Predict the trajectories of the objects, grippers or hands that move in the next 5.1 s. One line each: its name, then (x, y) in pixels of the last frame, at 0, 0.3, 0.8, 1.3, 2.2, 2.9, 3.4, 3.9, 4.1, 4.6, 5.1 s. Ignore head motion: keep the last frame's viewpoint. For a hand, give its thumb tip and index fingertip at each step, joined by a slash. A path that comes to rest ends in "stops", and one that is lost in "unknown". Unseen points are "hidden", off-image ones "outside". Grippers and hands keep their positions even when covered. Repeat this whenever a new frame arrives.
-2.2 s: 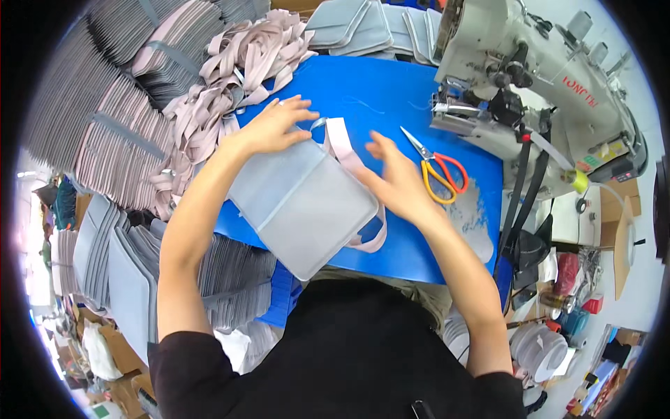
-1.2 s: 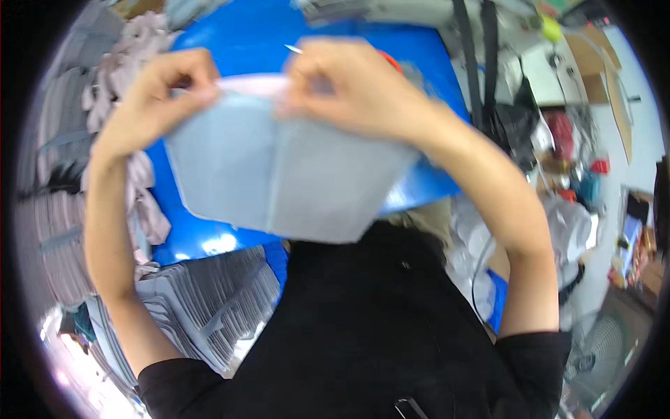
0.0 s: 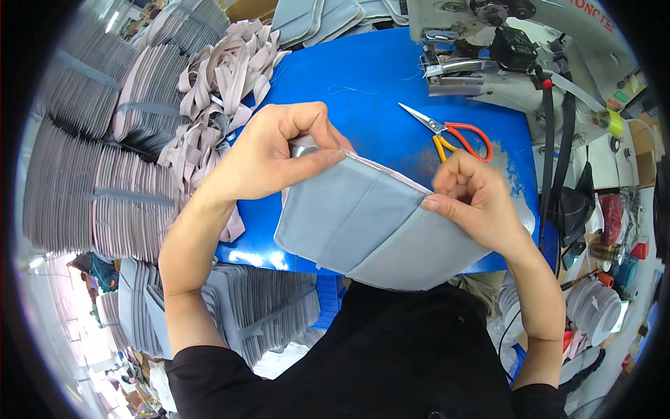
gray fabric panel with mesh pocket and pink back: (377, 222) (380, 201) (389, 121) (390, 122) (382, 111) (416, 110) (416, 110) (388, 89) (371, 96) (374, 89) (358, 47)
pink fabric strip loop: (382, 171) (387, 148) hidden hidden (418, 212) (441, 205) (441, 205) (441, 205) (439, 189) (450, 183) (438, 143)
left hand: (336, 158)/(323, 161) (342, 126)/(329, 126) (395, 46)/(408, 29) (389, 47)/(402, 31) (406, 29)/(412, 11) (356, 211)/(357, 126) (383, 169)/(387, 130) (406, 166)/(431, 120) (361, 164)/(391, 125) (360, 167)/(424, 141) (357, 99)/(417, 81)
right hand: (426, 202)/(438, 195) (423, 193)/(425, 191) (435, 112)/(426, 116) (433, 106)/(425, 109) (441, 87)/(434, 89) (449, 321)/(453, 310) unknown

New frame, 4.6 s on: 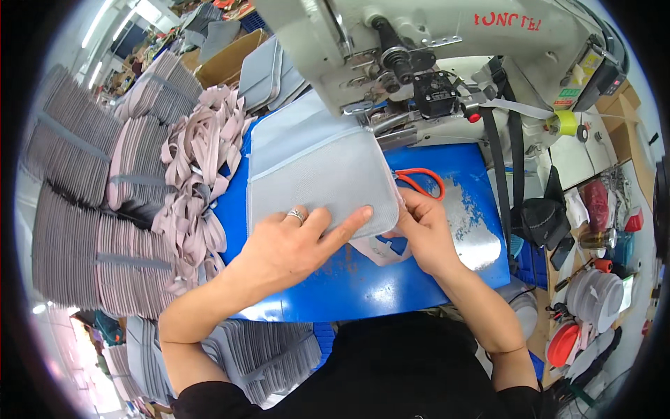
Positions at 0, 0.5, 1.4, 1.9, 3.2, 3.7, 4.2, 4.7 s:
gray fabric panel with mesh pocket and pink back: (319, 170) (303, 131) (284, 178) (339, 182) (272, 141) (359, 212) (334, 204) (321, 151)
pink fabric strip loop: (385, 249) (368, 219) (380, 192) (389, 173) (367, 181) (383, 192) (399, 204) (366, 222)
left hand: (318, 239)/(367, 210) (306, 182)/(355, 156) (355, 180)/(362, 141) (352, 241)/(364, 196) (329, 164)/(346, 139) (383, 199)/(376, 156) (332, 280)/(376, 250) (316, 213)/(362, 178)
right hand: (389, 202)/(375, 196) (372, 158)/(363, 153) (369, 155)/(362, 150) (387, 193)/(374, 181) (371, 154)/(366, 147) (377, 166)/(370, 151) (396, 225)/(385, 201) (380, 180)/(371, 162)

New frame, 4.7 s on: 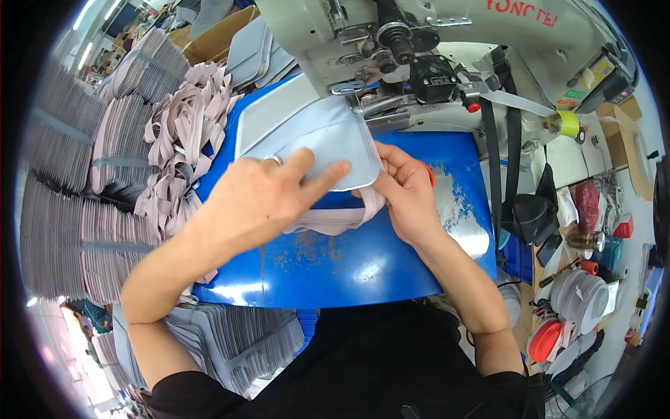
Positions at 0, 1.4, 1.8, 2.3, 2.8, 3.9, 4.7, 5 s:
gray fabric panel with mesh pocket and pink back: (306, 134) (322, 176) (316, 160) (311, 173) (305, 151) (291, 171) (293, 176) (296, 178)
pink fabric strip loop: (351, 215) (379, 174) (361, 182) (378, 180) hidden (360, 146) (354, 124) (356, 121)
left hand: (298, 200)/(348, 165) (353, 236)/(368, 192) (306, 219)/(320, 189) (350, 231)/(372, 209) (353, 200)/(368, 178) (310, 149)/(342, 132) (331, 152)/(345, 124) (334, 154)/(348, 122)
right hand: (368, 167)/(358, 147) (390, 220)/(383, 206) (358, 216)/(380, 206) (382, 213)/(378, 187) (368, 179)/(362, 162) (357, 150)/(357, 137) (358, 129)/(354, 129) (357, 129)/(354, 127)

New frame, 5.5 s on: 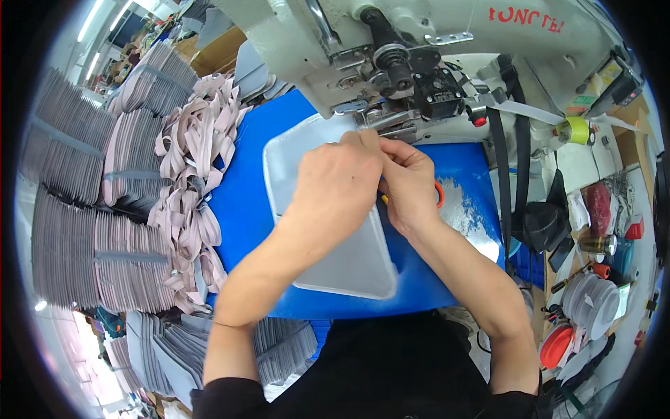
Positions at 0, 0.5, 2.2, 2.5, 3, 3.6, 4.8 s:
gray fabric panel with mesh pocket and pink back: (330, 209) (349, 213) (321, 199) (321, 202) (319, 198) (309, 139) (283, 185)
pink fabric strip loop: (386, 215) (404, 287) hidden hidden hidden hidden hidden
scissors with red and yellow handles: (435, 193) (435, 193) (435, 193) (435, 193) (435, 193) (435, 193) (391, 198)
left hand: (364, 167)/(361, 151) (265, 184)/(276, 173) (258, 194)/(252, 170) (256, 194)/(255, 173) (255, 188)/(254, 166) (240, 121)/(237, 101) (245, 212)/(241, 197)
right hand: (370, 145)/(364, 141) (368, 181)/(366, 156) (460, 113)/(451, 120) (364, 168)/(361, 146) (373, 168)/(360, 147) (441, 143)/(440, 130) (428, 212)/(416, 170)

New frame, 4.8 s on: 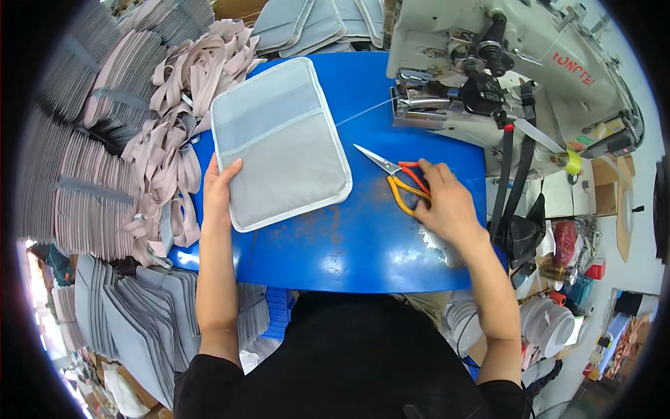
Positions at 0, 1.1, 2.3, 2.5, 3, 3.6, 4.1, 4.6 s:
gray fabric panel with mesh pocket and pink back: (281, 145) (337, 229) (335, 201) (335, 201) (335, 201) (322, 168) (331, 188) (351, 208)
pink fabric strip loop: hidden (401, 210) (395, 191) (395, 191) (395, 191) hidden hidden hidden
scissors with red and yellow handles: (400, 178) (427, 199) stops
plain gray fabric panel: hidden hidden (124, 355) (123, 357) (233, 279) (327, 240) (322, 254) (335, 279)
left hand: (241, 161)/(238, 145) (343, 235)/(321, 215) (150, 345)/(145, 349) (135, 342)/(135, 349) (141, 228)/(123, 182) (273, 173)/(268, 169) (272, 208)/(264, 199) (288, 242)/(269, 241)
right hand: (428, 201)/(426, 159) (444, 209)/(438, 182) (304, 263)/(294, 251) (283, 302)/(264, 266) (276, 288)/(248, 254) (346, 189)/(355, 181) (371, 212)/(377, 205) (402, 241)/(419, 231)

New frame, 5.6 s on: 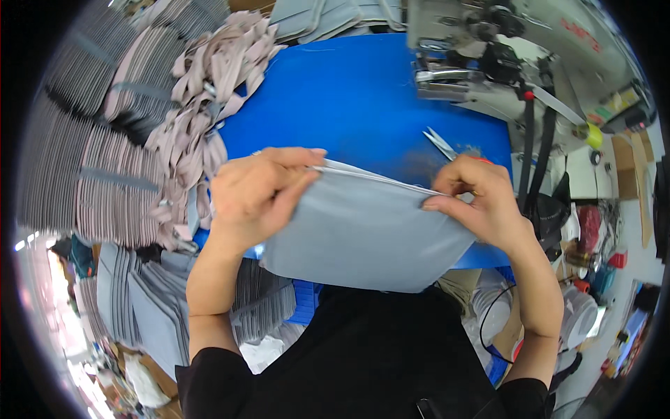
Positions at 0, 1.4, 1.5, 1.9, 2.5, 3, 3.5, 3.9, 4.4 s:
gray fabric panel with mesh pocket and pink back: (372, 175) (404, 230) (396, 223) (395, 194) (392, 150) (382, 129) (372, 110) (366, 120) (361, 106)
plain gray fabric panel: (366, 230) (373, 132) (370, 125) (379, 107) (372, 94) (366, 81) (362, 63) (341, 45) (357, 62)
left hand: (303, 170)/(294, 182) (405, 37)/(423, 22) (412, 35)/(431, 19) (418, 195)/(429, 158) (404, 124)/(411, 120) (417, 118)/(424, 117) (391, 108)/(390, 80) (371, 47)/(381, 50) (349, 123)/(343, 117)
right hand: (427, 205)/(443, 194) (430, 103)/(419, 111) (428, 100)/(417, 105) (429, 109)/(419, 109) (418, 131)/(421, 134) (423, 115)/(416, 114) (419, 83)/(413, 89) (418, 85)/(413, 92) (419, 79)/(411, 90)

